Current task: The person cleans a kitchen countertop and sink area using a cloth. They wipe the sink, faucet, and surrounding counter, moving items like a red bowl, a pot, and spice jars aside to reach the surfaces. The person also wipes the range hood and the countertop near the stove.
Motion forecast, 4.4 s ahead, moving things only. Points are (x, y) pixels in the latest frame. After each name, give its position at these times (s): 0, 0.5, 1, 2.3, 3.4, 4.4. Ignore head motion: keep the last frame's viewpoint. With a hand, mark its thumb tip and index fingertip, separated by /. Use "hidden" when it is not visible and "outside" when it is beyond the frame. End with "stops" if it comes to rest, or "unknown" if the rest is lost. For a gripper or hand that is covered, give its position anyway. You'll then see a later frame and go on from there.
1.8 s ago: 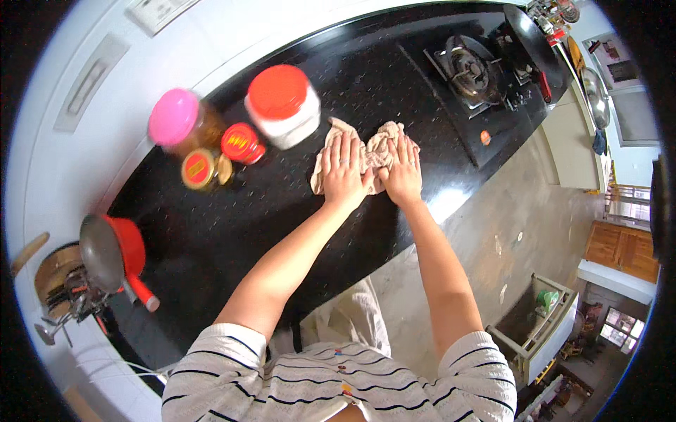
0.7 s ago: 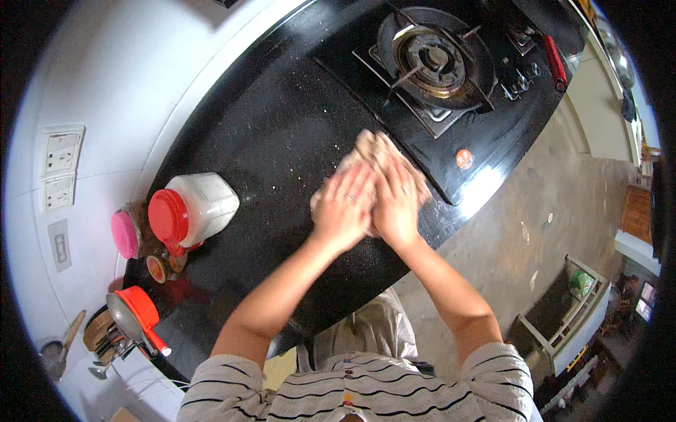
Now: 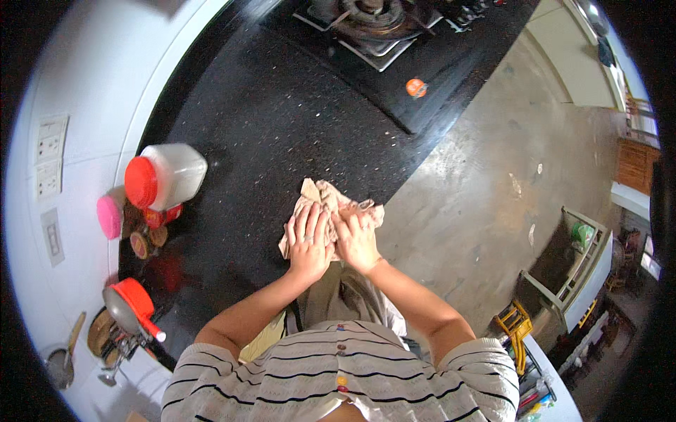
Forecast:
beige cloth: (327, 214) (456, 70) (365, 166) (148, 141) (115, 178) (135, 185)
white jar with red lid: (166, 176) (166, 176) (166, 176) (166, 167) (136, 161) (136, 161)
small jar with gold and red lid: (146, 242) (146, 242) (146, 242) (146, 242) (146, 242) (149, 218)
small red jar: (162, 215) (162, 215) (162, 215) (162, 215) (162, 215) (165, 200)
left hand: (332, 237)/(325, 207) (450, 90)/(459, 67) (357, 202)/(359, 173) (170, 164)/(144, 153) (139, 215)/(118, 223) (179, 206)/(145, 210)
right hand: (340, 233)/(336, 211) (461, 85)/(470, 66) (364, 199)/(370, 166) (149, 139)/(147, 114) (116, 177)/(113, 158) (145, 185)/(135, 171)

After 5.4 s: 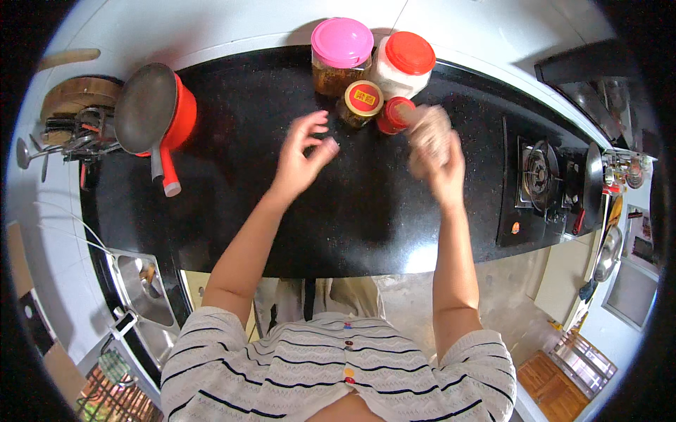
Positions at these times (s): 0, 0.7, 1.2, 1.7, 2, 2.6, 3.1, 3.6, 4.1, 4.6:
beige cloth: (428, 137) (332, 183) (286, 89) (243, 234) (373, 215) (470, 101) (468, 233) (601, 245) hidden hidden
left hand: (332, 148)/(321, 114) (339, 198)/(329, 170) (283, 85)/(276, 66) (249, 255)/(237, 237) (378, 242)/(376, 216) (477, 125)/(472, 102) (460, 260)/(468, 245) (587, 258)/(600, 242) unknown
right hand: (418, 148)/(430, 130) (340, 217)/(347, 193) (278, 120)/(287, 95) (263, 262)/(257, 253) (384, 245)/(384, 230) (476, 123)/(481, 107) (462, 256)/(475, 242) (592, 254)/(606, 251) unknown

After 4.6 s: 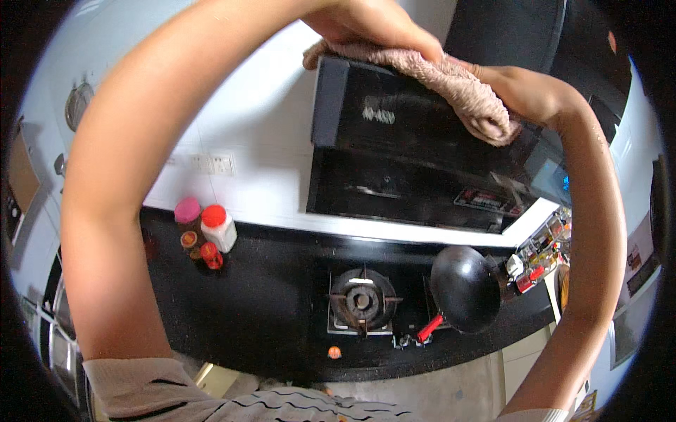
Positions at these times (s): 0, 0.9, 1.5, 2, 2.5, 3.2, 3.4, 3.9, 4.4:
beige cloth: (433, 79) (422, 86) (407, 67) (434, 106) (393, 61) (370, 79) (409, 105) (544, 173) (578, 207)
left hand: (433, 61)/(410, 67) (391, 67)/(391, 76) (381, 50)/(378, 58) (424, 78)/(438, 67) (382, 52)/(384, 51) (349, 130)/(381, 69) (386, 137)/(428, 80) (558, 168)/(547, 153) (588, 198)/(585, 189)
right hand: (454, 75)/(441, 93) (440, 106)/(422, 91) (376, 36)/(403, 69) (439, 83)/(431, 83) (389, 54)/(401, 55) (366, 155)/(395, 77) (405, 148)/(438, 93) (564, 180)/(561, 162) (593, 193)/(589, 183)

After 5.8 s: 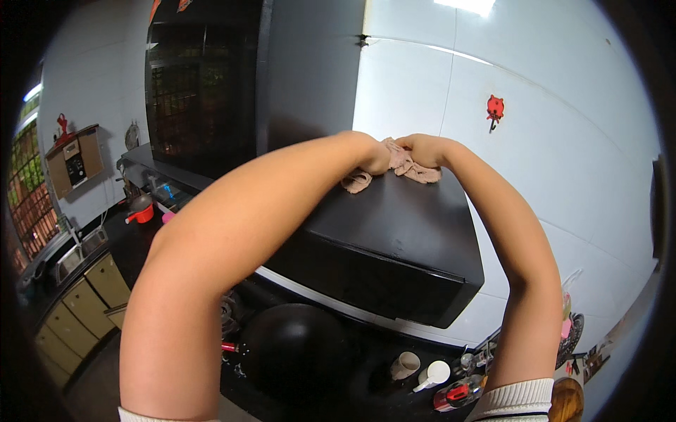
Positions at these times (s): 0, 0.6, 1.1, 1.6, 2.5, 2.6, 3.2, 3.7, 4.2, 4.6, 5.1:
beige cloth: (397, 161) (446, 224) (432, 179) (449, 268) (356, 251) (367, 255) (433, 238) (421, 231) (401, 275) (404, 334) (391, 415)
left hand: (377, 166)/(382, 154) (438, 240)/(432, 208) (447, 185)/(424, 167) (413, 295)/(449, 286) (327, 279)/(322, 251) (342, 282)/(339, 255) (450, 282)/(469, 257) (423, 258)/(435, 237) (405, 296)/(417, 281) (393, 338)/(404, 321) (376, 417)/(381, 399)
right hand: (409, 161)/(388, 154) (461, 211)/(459, 215) (454, 175)/(442, 165) (420, 290)/(468, 276) (335, 286)/(337, 251) (352, 287)/(355, 253) (435, 242)/(442, 221) (414, 253)/(419, 233) (402, 291)/(408, 277) (412, 324)/(410, 324) outside/(399, 414)

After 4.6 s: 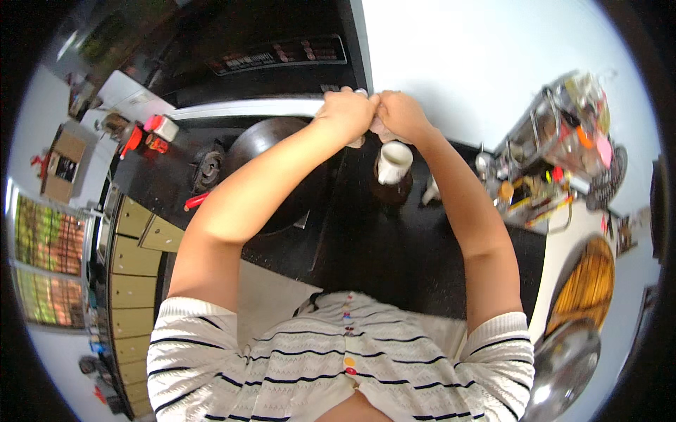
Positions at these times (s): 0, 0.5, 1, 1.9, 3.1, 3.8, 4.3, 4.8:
beige cloth: (374, 121) (396, 241) (385, 258) (408, 160) (397, 258) (440, 245) (432, 196) (435, 182)
dark brown pot: (392, 187) (392, 187) (384, 186) (370, 176) (398, 184) (393, 171) stops
cream mug with oily residue: (394, 162) (394, 162) (394, 162) (358, 152) (399, 163) (394, 151) stops
white plastic mug: (432, 190) (432, 190) (432, 190) (432, 190) (432, 190) (444, 178) (419, 196) (429, 183)
left hand: (358, 128)/(368, 103) (378, 244)/(378, 218) (400, 190)/(405, 192) (348, 182)/(346, 197) (382, 183)/(382, 195) (438, 199)/(433, 201) (395, 222)/(398, 226) (405, 206)/(406, 212)
right hand: (381, 106)/(382, 108) (395, 254)/(407, 238) (371, 258)/(379, 242) (391, 150)/(404, 144) (367, 261)/(387, 245) (425, 246)/(442, 235) (415, 192)/(428, 181) (404, 184)/(409, 169)

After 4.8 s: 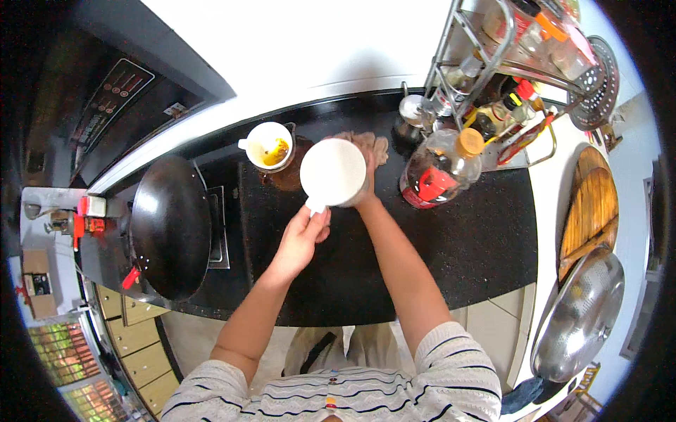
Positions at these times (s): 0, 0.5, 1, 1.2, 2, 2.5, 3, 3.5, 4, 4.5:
beige cloth: (367, 151) (455, 226) (462, 210) (458, 216) (397, 194) (433, 248) (481, 217) (517, 210) (388, 287) (424, 276)
white plastic mug: (333, 173) (358, 130) (374, 114) stops
large bottle with red handle: (439, 169) (439, 169) (439, 169) (439, 169) (329, 216) (400, 171) (432, 160) stops
left hand: (322, 208)/(329, 214) (353, 150)/(355, 164) (372, 134)/(363, 139) (409, 184)/(408, 182) (319, 240)/(326, 238) (390, 185)/(391, 185) (469, 240)/(481, 219) (506, 219)/(517, 209) (357, 303)/(374, 297) (400, 274)/(411, 256)
right hand: (328, 169)/(328, 148) (443, 227)/(451, 206) (447, 201)/(456, 184) (443, 210)/(451, 191) (380, 203)/(380, 183) (411, 255)/(437, 226) (469, 232)/(480, 213) (509, 215)/(518, 207) (371, 311)/(385, 291) (454, 271)/(471, 258)

